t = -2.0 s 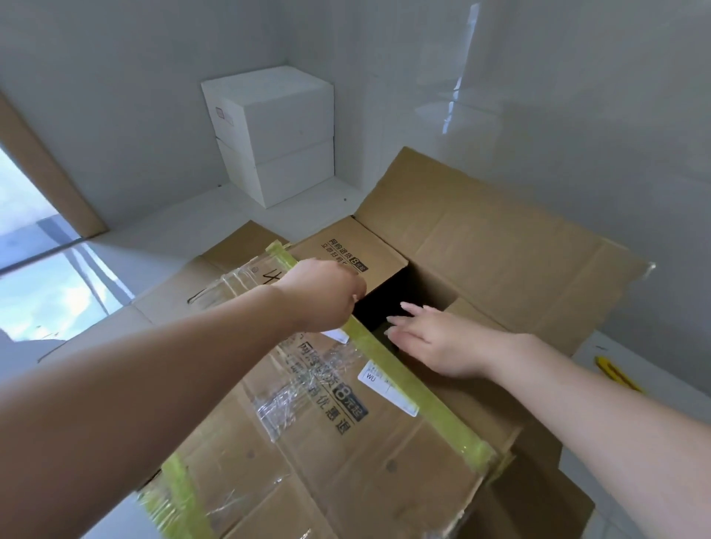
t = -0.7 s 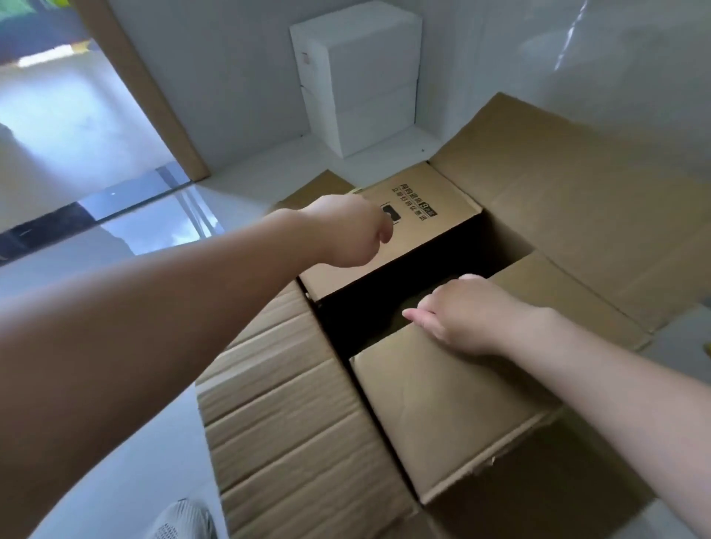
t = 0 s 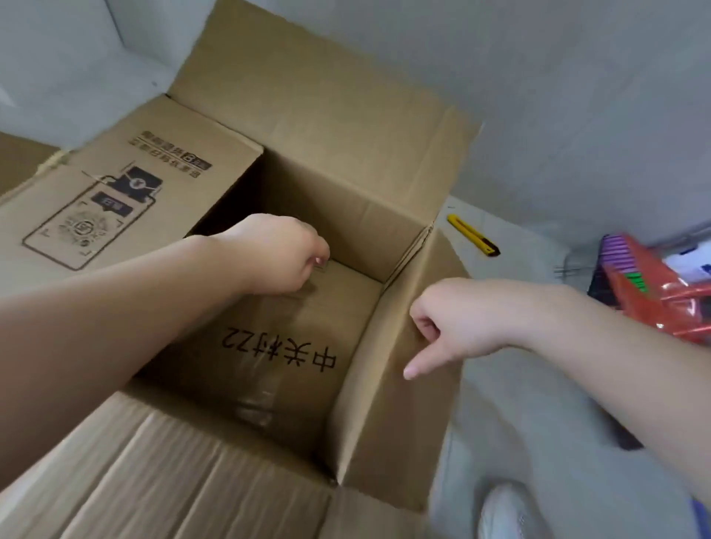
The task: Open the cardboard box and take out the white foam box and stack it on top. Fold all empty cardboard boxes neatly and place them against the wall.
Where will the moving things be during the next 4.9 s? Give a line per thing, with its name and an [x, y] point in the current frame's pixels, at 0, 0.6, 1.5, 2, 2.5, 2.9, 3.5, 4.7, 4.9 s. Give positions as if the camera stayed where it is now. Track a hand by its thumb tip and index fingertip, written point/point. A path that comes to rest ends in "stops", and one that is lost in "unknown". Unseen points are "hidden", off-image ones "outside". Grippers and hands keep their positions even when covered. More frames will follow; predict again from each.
brown SF Express cardboard box: [256, 261] [225, 228] [206, 209] [256, 232] [252, 258] [217, 244] [197, 221] [192, 211] [192, 215]
left hand: [314, 254]/[331, 249] [194, 239]/[210, 204] [108, 233]/[76, 148] unknown
right hand: [404, 377]/[444, 344] [232, 250]/[279, 235] [317, 177]/[323, 140] [371, 191]/[379, 127] [368, 215]/[363, 150] [347, 187]/[364, 160] [381, 166]/[417, 120] [392, 138]/[390, 86] [344, 156]/[368, 104]

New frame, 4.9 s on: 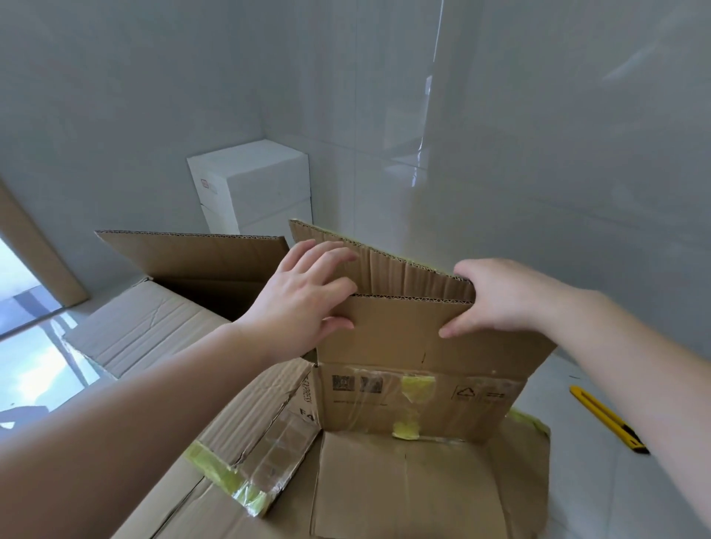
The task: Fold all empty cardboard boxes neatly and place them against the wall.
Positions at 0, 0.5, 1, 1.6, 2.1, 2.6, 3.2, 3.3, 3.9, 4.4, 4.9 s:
brown SF Express cardboard box: [328, 361] [332, 347] [324, 345] [395, 231] [330, 353] [307, 458] [313, 443] [310, 445] [288, 446] [298, 453] [312, 458]
left hand: [350, 323]/[342, 295] [286, 433]/[311, 337] [281, 282]/[273, 211] [333, 120]/[329, 106] [202, 360]/[209, 350] outside/[148, 525] [237, 432]/[230, 395] [225, 412]/[210, 377] [193, 362]/[153, 354] [195, 373]/[166, 358] [248, 380]/[244, 353]
right hand: [436, 334]/[460, 298] [438, 310]/[465, 288] [437, 325]/[458, 303] [547, 212]/[549, 207] [391, 437]/[395, 430] outside [374, 491]/[424, 449] [376, 487]/[430, 450] [374, 484]/[424, 441] [384, 498]/[441, 453] [363, 524]/[410, 468]

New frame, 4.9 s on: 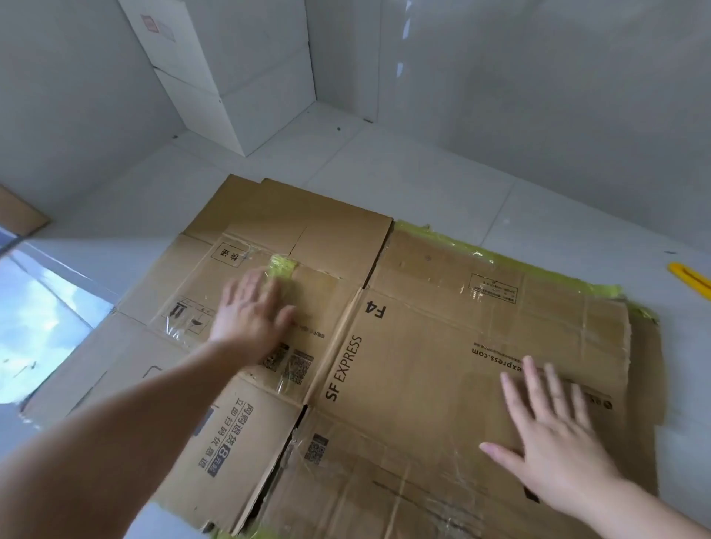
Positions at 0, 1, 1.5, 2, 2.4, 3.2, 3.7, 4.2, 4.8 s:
brown SF Express cardboard box: [383, 372] [390, 359] [390, 359] [390, 359] [390, 359] [387, 375] [398, 351] [407, 291] hidden
large flattened cardboard box with yellow tape: [644, 389] [644, 389] [644, 389] [644, 389] [644, 389] [316, 513] [343, 477] [368, 360] [427, 156]
left hand: [294, 301]/[277, 269] [396, 295]/[382, 256] [368, 313]/[354, 280] [261, 496]/[229, 456] outside/[232, 480] [189, 508]/[236, 473] [223, 473]/[260, 446] [226, 386]/[260, 348] unknown
right hand: [475, 443]/[510, 375] [439, 294]/[467, 262] [352, 489]/[366, 422] outside/[359, 507] outside/[366, 498] outside outside/[398, 519] [501, 470]/[455, 410] unknown

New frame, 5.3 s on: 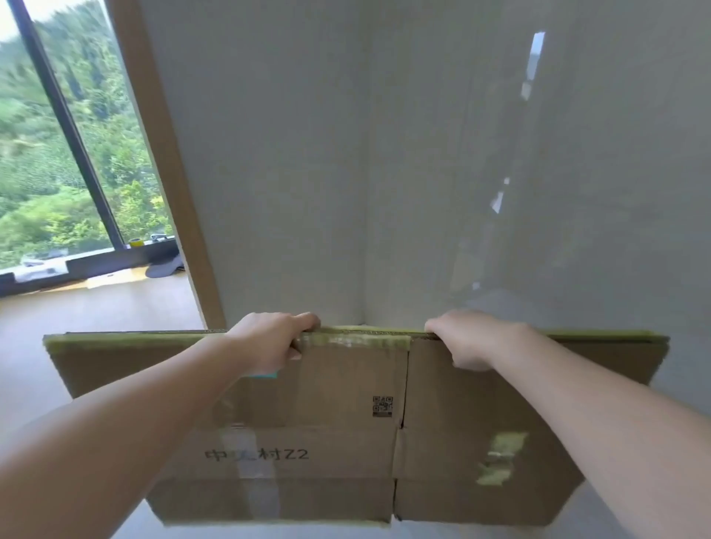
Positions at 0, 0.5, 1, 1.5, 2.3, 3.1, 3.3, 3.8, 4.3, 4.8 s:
large flattened cardboard box with yellow tape: [367, 417] [286, 348] [124, 401] outside outside outside outside outside outside outside
left hand: [299, 347]/[318, 323] [161, 249]/[177, 212] outside unknown
right hand: [460, 346]/[439, 342] [351, 215]/[330, 203] [174, 239]/[134, 223] outside outside outside outside outside outside outside

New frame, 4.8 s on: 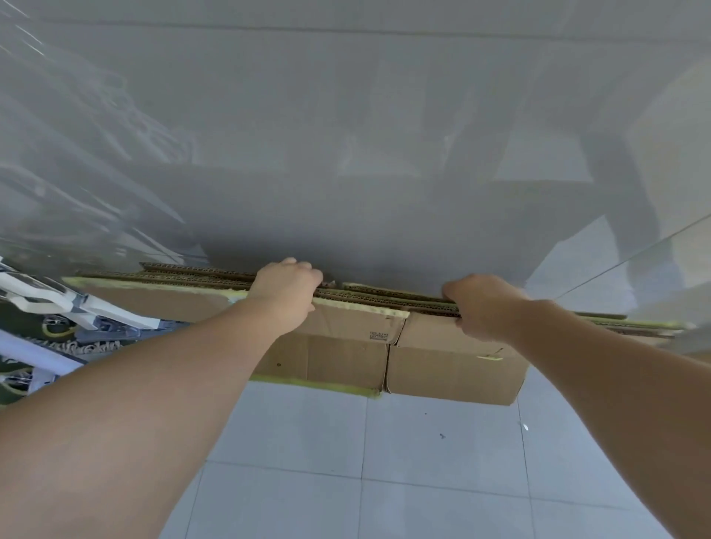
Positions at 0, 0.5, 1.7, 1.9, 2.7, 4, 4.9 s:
brown SF Express cardboard box: [372, 291] [364, 266] [377, 249] [380, 254] [391, 243] [394, 279] outside
large flattened cardboard box with yellow tape: [367, 345] [356, 350] [370, 314] [368, 316] [377, 305] [375, 325] outside
left hand: [314, 297]/[312, 276] [301, 282]/[306, 260] [325, 271]/[326, 230] [327, 271]/[330, 237] [331, 257]/[339, 223] [354, 281]/[354, 268] outside
right hand: [465, 305]/[451, 300] [449, 286]/[441, 277] [451, 273]/[450, 245] [473, 280]/[458, 259] [495, 268]/[479, 253] [475, 296]/[468, 293] outside

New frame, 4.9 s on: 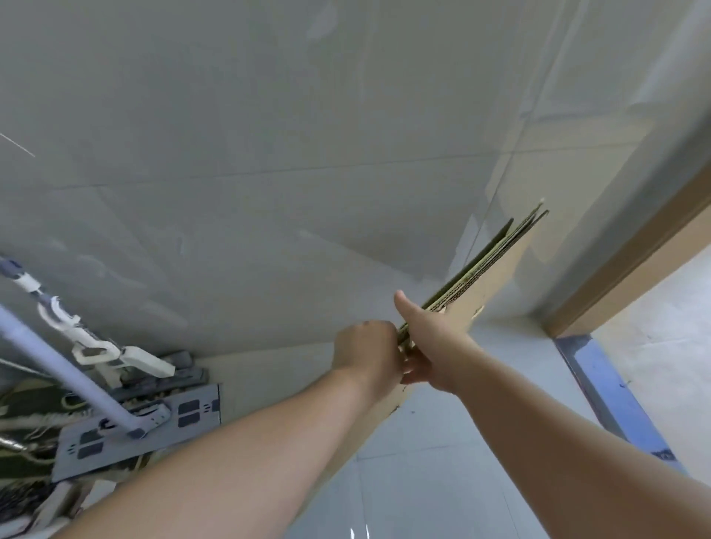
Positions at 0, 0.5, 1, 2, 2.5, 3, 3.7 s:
brown SF Express cardboard box: [455, 283] outside [442, 474] [332, 295] [335, 293] [335, 285] [340, 293]
large flattened cardboard box with yellow tape: [405, 367] [559, 537] [450, 392] [332, 266] [334, 265] [334, 258] [336, 263]
left hand: [401, 346]/[394, 352] [538, 521]/[548, 538] [425, 381]/[429, 380] [302, 274]/[293, 270] [292, 291]/[290, 278] [294, 285]/[290, 269] [305, 284]/[307, 258]
right hand: [392, 297]/[404, 333] [534, 466]/[540, 477] [478, 417]/[479, 421] [381, 263]/[375, 261] [373, 262]/[376, 259] [374, 258]/[376, 252] [397, 268]/[386, 254]

